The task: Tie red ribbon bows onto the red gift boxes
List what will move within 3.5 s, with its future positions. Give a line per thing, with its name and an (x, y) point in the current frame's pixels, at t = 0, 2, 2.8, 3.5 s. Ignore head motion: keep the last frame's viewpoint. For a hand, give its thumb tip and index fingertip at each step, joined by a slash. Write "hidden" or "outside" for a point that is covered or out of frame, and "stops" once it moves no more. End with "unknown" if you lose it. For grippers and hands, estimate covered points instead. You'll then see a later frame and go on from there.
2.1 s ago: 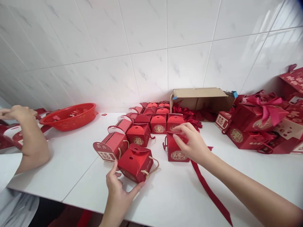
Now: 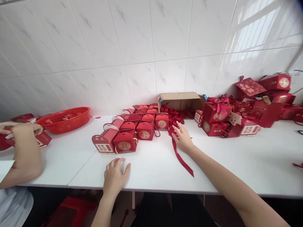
long red ribbon strip: (179, 158) (166, 140) (175, 143) (178, 143)
left hand: (127, 164)/(125, 160) (162, 147)/(163, 135) (171, 146)/(172, 140) (170, 144)/(171, 138)
right hand: (173, 135)/(172, 128) (174, 144)/(169, 141) (185, 143)/(182, 143) (189, 145)/(186, 145)

